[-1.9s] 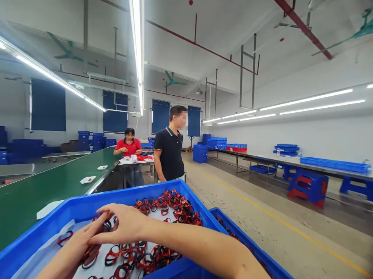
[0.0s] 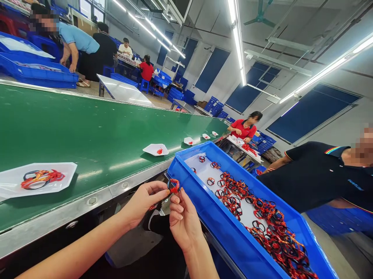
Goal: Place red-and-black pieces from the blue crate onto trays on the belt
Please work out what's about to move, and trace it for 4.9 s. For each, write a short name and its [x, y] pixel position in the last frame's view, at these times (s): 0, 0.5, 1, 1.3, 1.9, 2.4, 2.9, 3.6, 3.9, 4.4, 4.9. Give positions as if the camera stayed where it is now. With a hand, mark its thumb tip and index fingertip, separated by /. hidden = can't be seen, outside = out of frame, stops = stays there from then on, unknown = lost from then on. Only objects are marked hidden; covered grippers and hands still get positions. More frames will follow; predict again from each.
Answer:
red-and-black looped piece: [174, 186] [170, 182] [142, 153] [138, 155] [138, 155] [138, 155] [138, 155] hidden hidden hidden hidden
red-and-black looped piece: [153, 206] [152, 203] [154, 195] [156, 191] [176, 197] [177, 198] [177, 172] [129, 166] [99, 162] stops
red-and-black looped piece: [210, 181] [210, 181] [210, 181] [210, 181] [210, 181] [210, 181] [210, 181] [213, 176] [208, 163] [190, 178] [176, 174]
left hand: [170, 191]/[170, 193] [166, 185]/[168, 188] [146, 152]/[144, 151] [155, 157]/[168, 171] [160, 173]/[177, 188] [161, 176]/[177, 189] [177, 176]/[175, 166] [180, 146]/[175, 140] [206, 176]/[210, 158] [191, 186]/[192, 174] [174, 175]/[175, 169]
right hand: [181, 189]/[178, 190] [181, 190]/[178, 189] [170, 202]/[164, 201] [163, 207]/[166, 194] [180, 203]/[174, 201] [184, 203]/[176, 202] [199, 196]/[191, 190] [211, 179]/[209, 173] [211, 164]/[206, 156] [201, 170]/[190, 170] [207, 169]/[201, 167]

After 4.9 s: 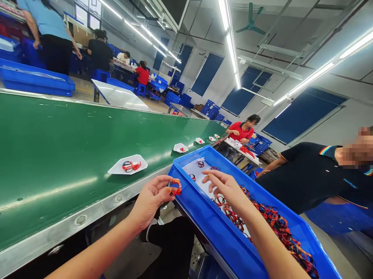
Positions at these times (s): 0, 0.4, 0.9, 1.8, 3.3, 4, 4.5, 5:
red-and-black looped piece: [174, 186] [157, 188] [149, 175] [119, 181] stops
red-and-black looped piece: hidden [215, 202] [212, 200] [217, 191] [173, 184] [161, 181] [163, 178] [172, 150]
left hand: [172, 187]/[173, 180] [154, 188]/[163, 182] [146, 173]/[156, 173] [173, 150]/[170, 146] [181, 189]/[174, 182] [154, 173]/[169, 178] [160, 175]/[167, 169] [173, 151]/[171, 147]
right hand: [207, 179]/[201, 175] [212, 211]/[210, 206] [209, 207]/[205, 206] [213, 189]/[209, 188] [218, 181]/[214, 180] [214, 184]/[209, 183] stops

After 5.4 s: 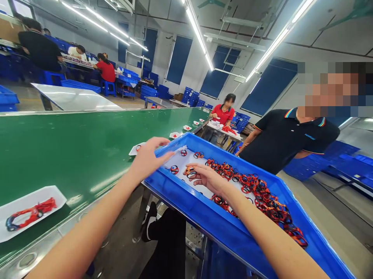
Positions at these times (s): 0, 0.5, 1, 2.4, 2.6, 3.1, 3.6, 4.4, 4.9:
red-and-black looped piece: [190, 172] [183, 174] [136, 184] [109, 174] [111, 156] [149, 145] [31, 201] stops
red-and-black looped piece: [174, 169] [173, 170] [173, 170] [175, 175] [175, 174] [180, 162] [181, 154] [147, 170] [138, 174]
left hand: [171, 153]/[170, 142] [181, 182]/[181, 171] [142, 194]/[138, 185] [110, 178]/[123, 175] [113, 160]/[126, 159] [155, 143]/[150, 146] [181, 161]/[182, 146] [152, 177]/[146, 164] [146, 182]/[141, 170]
right hand: [193, 168]/[187, 166] [196, 162]/[186, 164] [176, 182]/[171, 170] [178, 178]/[179, 181] [178, 177]/[180, 180] [182, 164]/[182, 169] [184, 154]/[179, 159] [182, 188]/[180, 184] [183, 188]/[181, 187]

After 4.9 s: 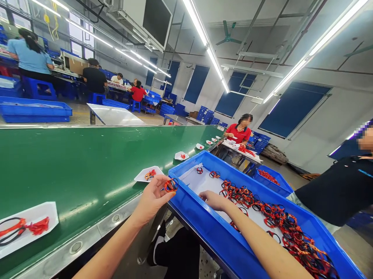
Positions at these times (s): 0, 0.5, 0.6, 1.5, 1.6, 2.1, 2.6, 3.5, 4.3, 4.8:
red-and-black looped piece: [170, 185] [156, 177] [155, 178] [168, 155] [168, 156] [167, 165] stops
red-and-black looped piece: hidden hidden hidden [204, 191] [205, 187] [208, 178] [180, 177] [169, 179] [167, 180] [169, 163]
left hand: [175, 194]/[171, 182] [152, 175]/[162, 175] [152, 176]/[162, 176] [175, 152]/[171, 153] [180, 152]/[174, 150] [207, 184]/[209, 174] [174, 176]/[181, 176] [164, 178]/[168, 179] [170, 186]/[162, 168] [170, 167]/[166, 150]
right hand: [201, 207]/[198, 205] [200, 206]/[199, 207] [200, 206]/[199, 207] [199, 192]/[200, 195] [200, 187]/[201, 190] [204, 175]/[199, 179] unknown

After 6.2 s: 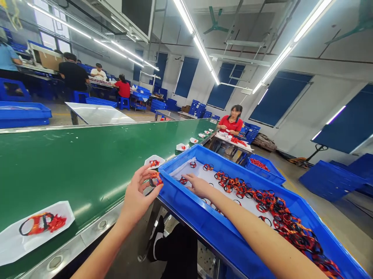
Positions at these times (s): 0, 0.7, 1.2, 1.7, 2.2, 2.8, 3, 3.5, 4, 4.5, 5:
red-and-black looped piece: [155, 180] [116, 190] [104, 188] [112, 188] [125, 177] [109, 192] stops
red-and-black looped piece: [184, 180] [188, 184] [188, 184] [189, 185] [189, 185] [189, 177] [190, 169] [180, 178] [162, 183] [158, 186] [141, 175]
left hand: [161, 184]/[152, 166] [155, 189]/[141, 166] [138, 175]/[149, 173] [137, 176]/[143, 179] [141, 166]/[145, 172] [171, 151]/[167, 148] [189, 172]/[188, 157] [181, 184]/[178, 173] [165, 190]/[162, 178] [163, 191]/[159, 182] [139, 177]/[149, 176]
right hand: [187, 188]/[181, 176] [188, 187]/[185, 183] [189, 188]/[186, 184] [189, 188]/[186, 184] [188, 188]/[186, 184] [190, 174]/[186, 174] [194, 167]/[190, 164] [191, 177]/[187, 178] [202, 207]/[198, 205] [200, 203]/[196, 202] [198, 201]/[195, 202]

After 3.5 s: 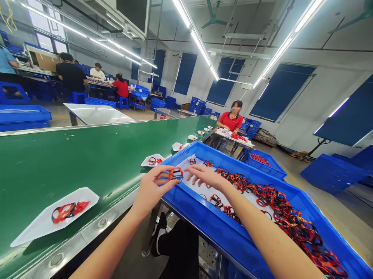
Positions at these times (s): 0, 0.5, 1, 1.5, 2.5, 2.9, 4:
red-and-black looped piece: [176, 174] [154, 179] [151, 182] [135, 172] [160, 159] stops
red-and-black looped piece: hidden hidden hidden hidden [196, 178] [190, 169] [159, 168]
left hand: [178, 181]/[176, 170] [163, 186]/[159, 175] [160, 187]/[156, 179] [137, 175]/[147, 174] [164, 150]/[160, 148] [195, 180]/[196, 163] [155, 171]/[158, 164]
right hand: [189, 174]/[186, 174] [202, 202]/[197, 201] [199, 199]/[195, 198] [197, 198]/[194, 199] [193, 175]/[193, 180] [188, 169]/[185, 171] [205, 190]/[203, 185]

